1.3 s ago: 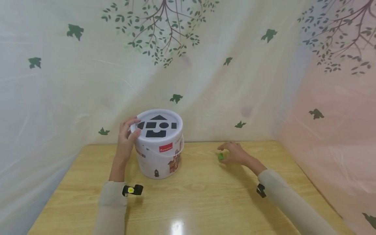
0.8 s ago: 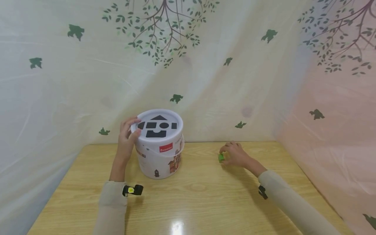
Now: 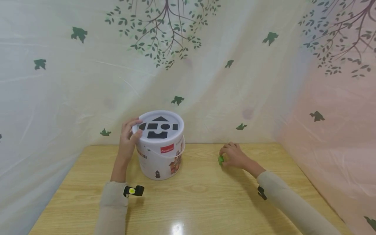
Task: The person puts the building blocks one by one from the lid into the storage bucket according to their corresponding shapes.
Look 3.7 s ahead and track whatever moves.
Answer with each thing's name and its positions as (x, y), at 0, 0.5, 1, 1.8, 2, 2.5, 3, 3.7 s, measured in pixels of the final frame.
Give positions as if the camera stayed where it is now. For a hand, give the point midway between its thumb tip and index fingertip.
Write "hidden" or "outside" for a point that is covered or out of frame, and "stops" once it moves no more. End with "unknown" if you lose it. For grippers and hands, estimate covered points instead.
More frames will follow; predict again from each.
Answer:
green building block: (221, 159) (216, 160) (210, 152) (199, 124) (194, 120) (179, 119) (161, 122) (156, 124)
right hand: (222, 160) (217, 159) (212, 151) (201, 124) (196, 121) (182, 119) (164, 122) (161, 125)

